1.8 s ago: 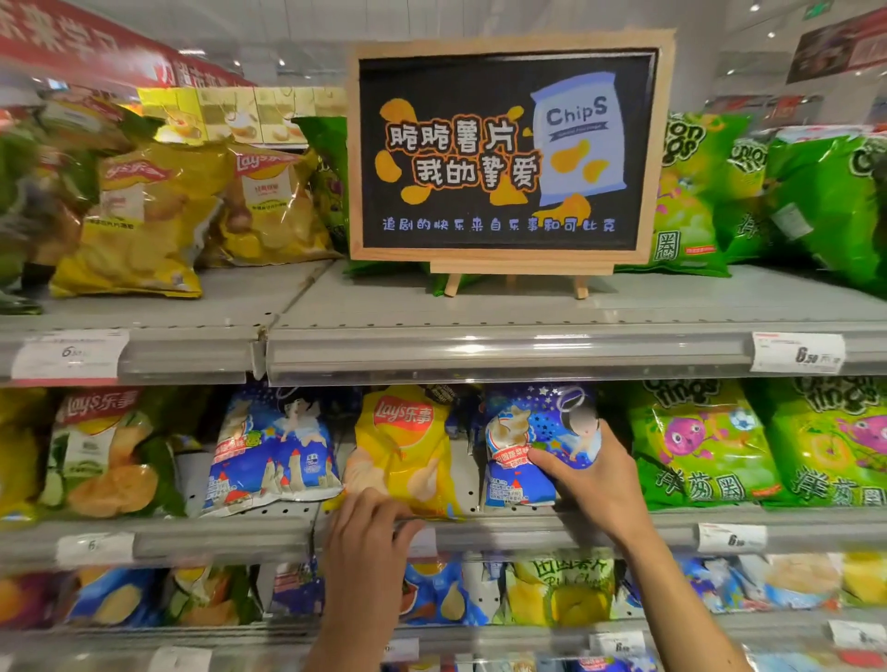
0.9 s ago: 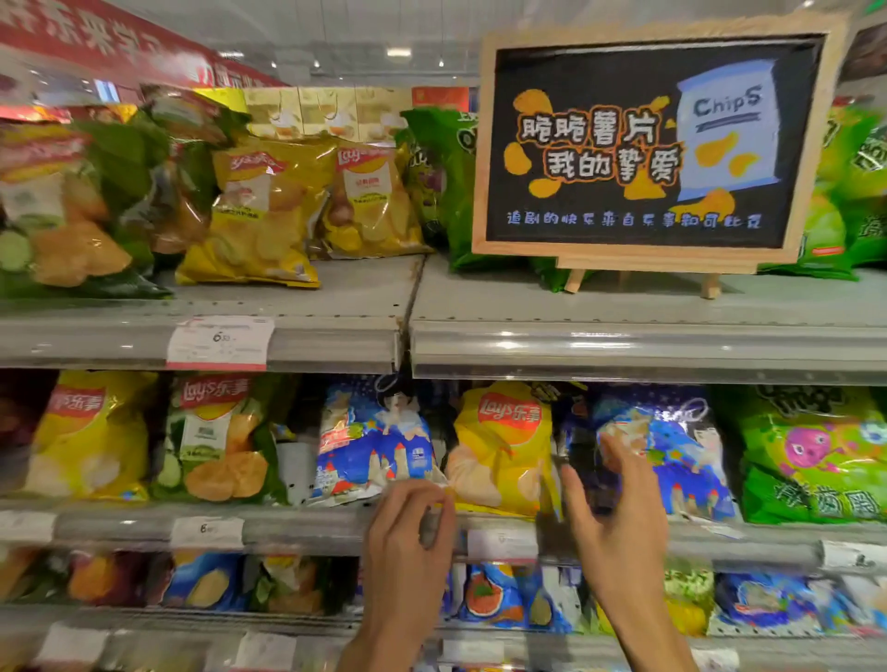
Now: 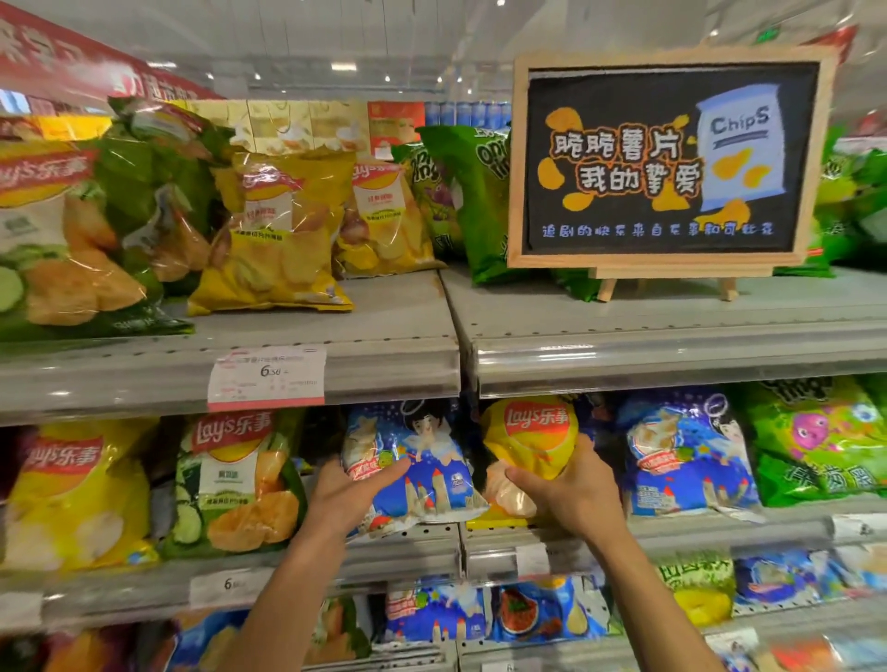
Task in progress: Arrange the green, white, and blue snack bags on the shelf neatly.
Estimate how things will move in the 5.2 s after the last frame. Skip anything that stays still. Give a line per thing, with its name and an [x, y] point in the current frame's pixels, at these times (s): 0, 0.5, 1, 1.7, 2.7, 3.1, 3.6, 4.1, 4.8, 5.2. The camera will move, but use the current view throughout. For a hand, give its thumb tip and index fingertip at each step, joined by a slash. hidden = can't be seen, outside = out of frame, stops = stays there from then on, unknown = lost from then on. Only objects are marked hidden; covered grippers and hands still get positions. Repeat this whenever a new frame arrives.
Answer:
yellow Lay's chip bag: [528, 459] [627, 472] [729, 486] [618, 497] [402, 471] stops
blue starry snack bag: [410, 464] [471, 462] [551, 458] [529, 462] stops
green cucumber Lay's chip bag: [238, 481] [238, 481] [238, 481] [238, 481] [238, 481] [238, 481] [238, 481] [235, 479] [264, 470] [354, 485]
yellow Lay's chip bag: [79, 495] [79, 495] [79, 495] [79, 495] [79, 495] [79, 495] [79, 495] [98, 492] [99, 488] [180, 478]
left hand: [408, 469]/[387, 456] [471, 481]/[434, 447] [560, 478]/[511, 448] [516, 514]/[474, 457] [316, 575]/[305, 570] [317, 560]/[306, 560] [192, 544]/[203, 532] [48, 499]/[26, 464] [77, 494]/[74, 465] [169, 483]/[173, 456]
right hand: [505, 472]/[554, 447] [603, 493]/[646, 456] [707, 519]/[739, 479] [584, 538]/[631, 488] [378, 494]/[433, 455] [374, 500]/[443, 449] [362, 481]/[420, 443] [186, 499]/[260, 451] [215, 480]/[273, 449] [292, 518]/[356, 490]

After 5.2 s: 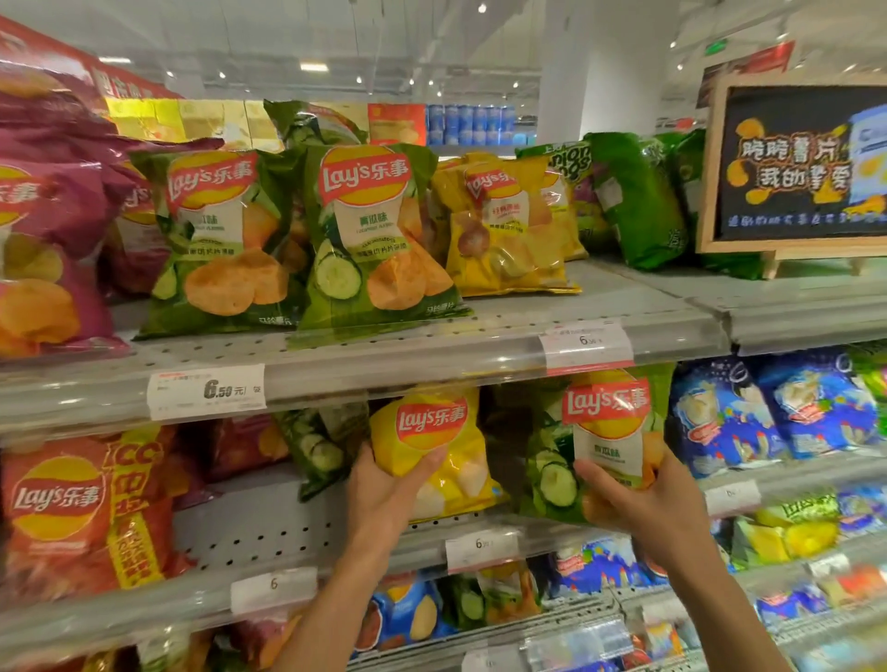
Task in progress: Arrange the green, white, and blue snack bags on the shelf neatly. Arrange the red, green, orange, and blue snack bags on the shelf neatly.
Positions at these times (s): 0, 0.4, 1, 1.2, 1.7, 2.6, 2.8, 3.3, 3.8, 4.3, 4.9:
green cucumber Lay's chip bag: [600, 443] [648, 455] [506, 474] [417, 479] [339, 468] [346, 466] [346, 455] stops
yellow Lay's chip bag: [432, 452] [478, 450] [466, 452] stops
red Lay's chip bag: [90, 515] [90, 515] [90, 515] [90, 515] [90, 515] [90, 515] [90, 515] [94, 506] [106, 508] [104, 507] [209, 547]
pink tomato Lay's chip bag: outside outside outside outside outside outside outside outside outside [1, 515] [181, 488]
left hand: [448, 452]/[397, 436] [489, 456]/[448, 438] [388, 496]/[371, 484] [282, 537]/[293, 526] [250, 552]/[261, 546] [220, 564]/[230, 552] [105, 554]/[112, 549] outside outside outside [73, 535]/[58, 480]
right hand: [577, 471]/[603, 447] [624, 497]/[644, 467] [478, 523]/[505, 481] [383, 519]/[420, 478] [317, 488]/[349, 449] [341, 482]/[395, 439] [254, 495]/[306, 450] [19, 552]/[177, 469] [26, 542]/[157, 476] [46, 527]/[150, 470] [138, 605]/[254, 534]

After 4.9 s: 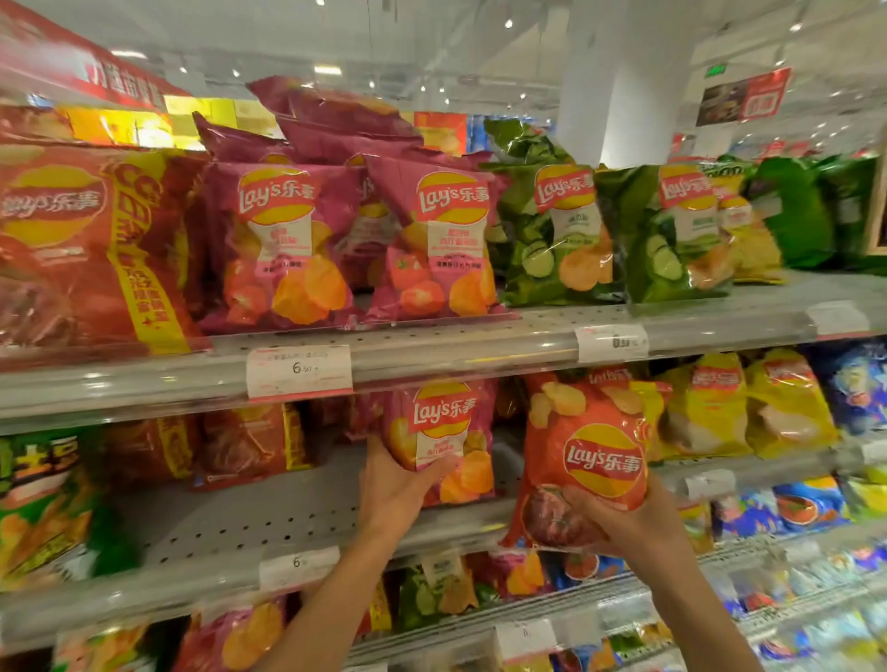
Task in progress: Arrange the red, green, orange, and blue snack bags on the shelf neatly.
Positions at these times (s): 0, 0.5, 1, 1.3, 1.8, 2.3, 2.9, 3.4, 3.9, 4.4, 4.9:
red Lay's chip bag: [585, 464] [572, 466] [455, 484] [342, 474] [321, 456] [320, 459] [329, 455] [365, 458] stops
pink tomato Lay's chip bag: [438, 442] [450, 445] [462, 442] [469, 441] stops
green potato stick bag: [53, 510] [53, 510] [53, 510] [53, 510] [53, 510] [53, 510] [53, 510] [53, 510] [23, 511] [49, 508] [107, 495]
left hand: [462, 459]/[399, 425] [465, 467]/[402, 431] [284, 543]/[266, 506] [188, 562]/[183, 538] [179, 561]/[179, 549] [179, 557]/[179, 547] [50, 592]/[72, 574] outside outside outside outside
right hand: [565, 500]/[592, 460] [549, 499]/[581, 460] [372, 545]/[435, 484] [244, 515]/[321, 462] [238, 493]/[297, 450] [230, 488]/[319, 446] [202, 479]/[235, 452] outside/[74, 492] outside/[48, 478] outside/[56, 482] [19, 524]/[119, 464]

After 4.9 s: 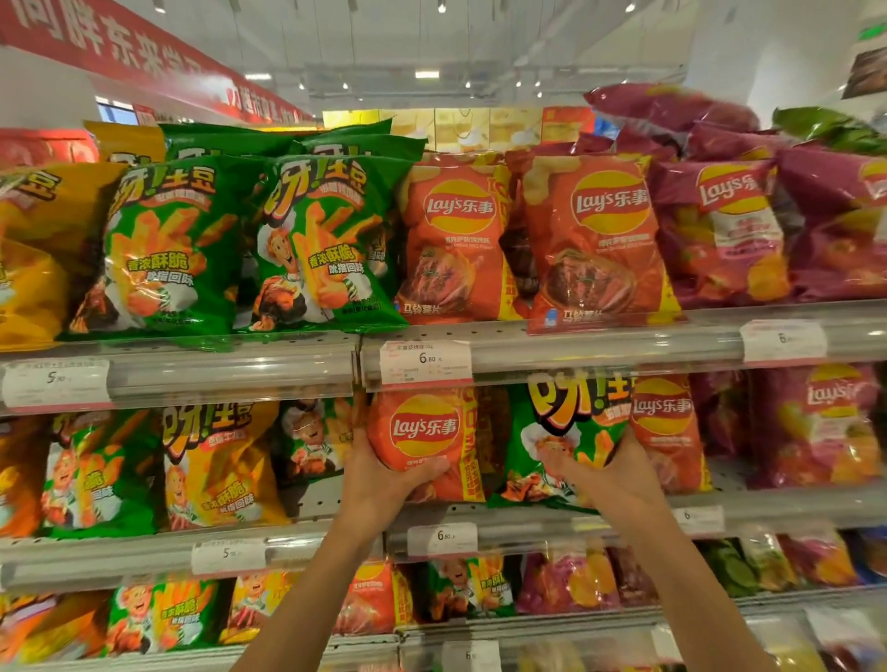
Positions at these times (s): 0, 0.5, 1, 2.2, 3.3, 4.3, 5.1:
green potato stick bag: [565, 439] [610, 464] [527, 503] [339, 444] [287, 455] stops
red Lay's chip bag: [427, 443] [469, 445] [437, 446] stops
yellow potato stick bag: [222, 466] [222, 466] [222, 466] [222, 466] [222, 466] [216, 463] [197, 462]
left hand: [446, 463]/[395, 421] [494, 472]/[437, 438] [423, 509]/[396, 466] [189, 548]/[180, 546] [148, 547]/[140, 539] [97, 489]/[84, 443] [89, 483]/[84, 456]
right hand: [538, 454]/[576, 415] [577, 499]/[609, 445] [499, 553]/[540, 480] [318, 449]/[376, 416] [327, 488]/[382, 472] [156, 487]/[235, 450] [132, 466]/[226, 445]

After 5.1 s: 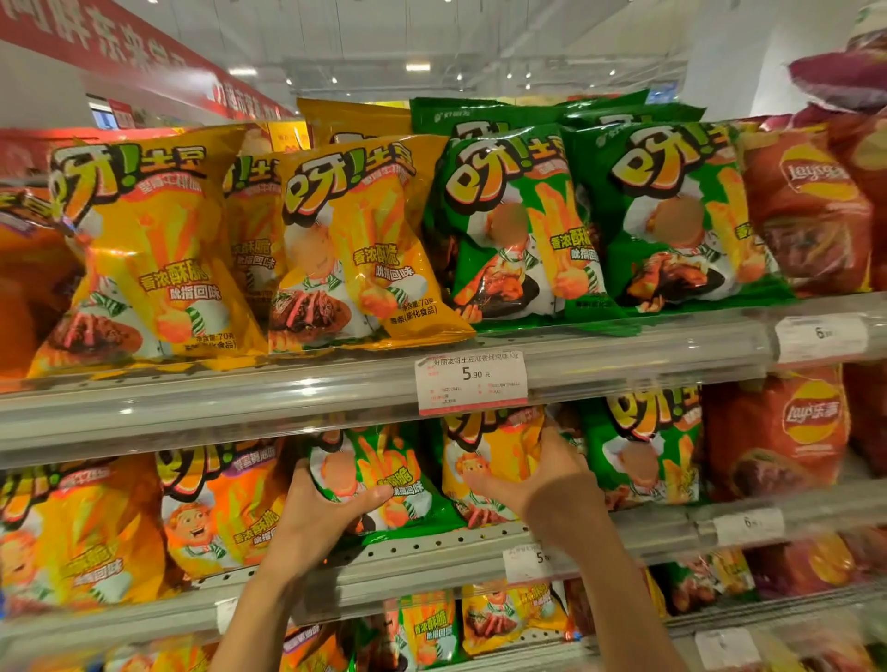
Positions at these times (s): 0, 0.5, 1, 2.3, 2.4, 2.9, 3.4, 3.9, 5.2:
yellow potato stick bag: [496, 464] [629, 498] [725, 525] [361, 514] [369, 494] [362, 486] [370, 486] [296, 503] [296, 503]
green potato stick bag: [380, 481] [452, 474] [518, 461] stops
yellow potato stick bag: [76, 535] [76, 535] [76, 535] [76, 535] [76, 535] [76, 535] [76, 535] [76, 535] [25, 535]
left hand: [389, 496]/[344, 467] [472, 496]/[414, 469] [552, 491]/[474, 468] [215, 616]/[218, 592] [217, 623]/[219, 596] [222, 609]/[221, 598] [226, 606]/[218, 603] [72, 609]/[80, 600] [60, 544]/[88, 501]
right hand: [463, 472]/[517, 444] [595, 546]/[636, 495] [707, 604]/[721, 516] [335, 561]/[377, 521] [345, 533]/[380, 481] [328, 525]/[379, 457] [347, 538]/[395, 469] [267, 531]/[302, 492] [186, 512]/[201, 500]

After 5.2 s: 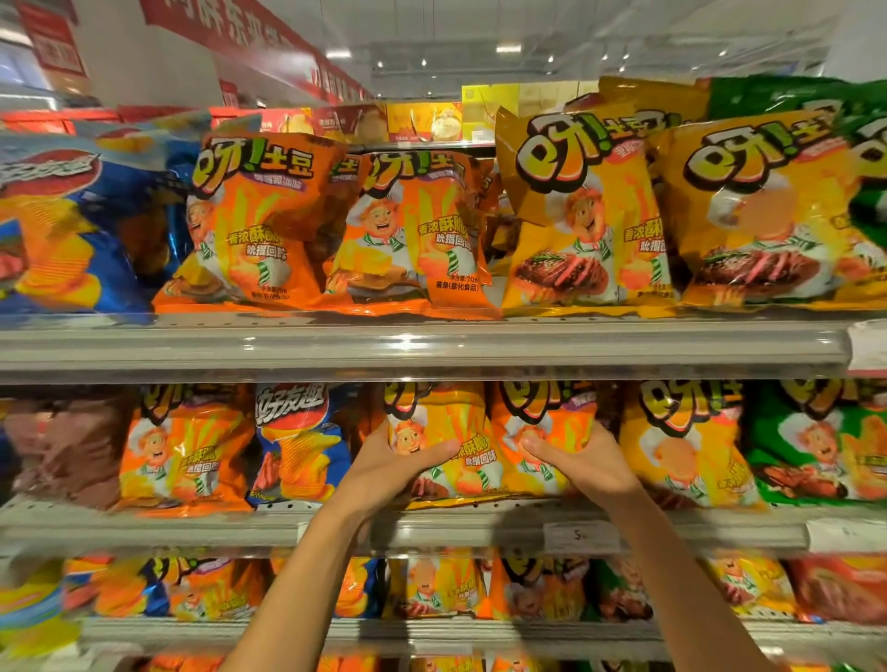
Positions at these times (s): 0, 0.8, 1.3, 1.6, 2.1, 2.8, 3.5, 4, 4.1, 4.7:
orange potato stick bag: [545, 438] [562, 460] [702, 509] [768, 527] [794, 538] [443, 518] [417, 444] stops
yellow potato stick bag: [441, 441] [410, 460] [493, 444] [545, 437] [555, 434] [568, 437] stops
left hand: [459, 452]/[437, 424] [425, 494]/[394, 446] [511, 477]/[467, 433] [575, 477]/[516, 421] [597, 475]/[528, 431] [310, 528]/[312, 516] [287, 533]/[281, 523] [289, 528]/[284, 516] [290, 523]/[288, 512] [146, 466]/[109, 437]
right hand: [519, 443]/[526, 435] [542, 467]/[559, 457] [675, 544]/[680, 529] [752, 565]/[743, 533] [780, 590]/[779, 554] [410, 550]/[447, 557] [394, 456]/[425, 436] [410, 461]/[450, 461] [422, 455]/[471, 432] [268, 458]/[342, 417]

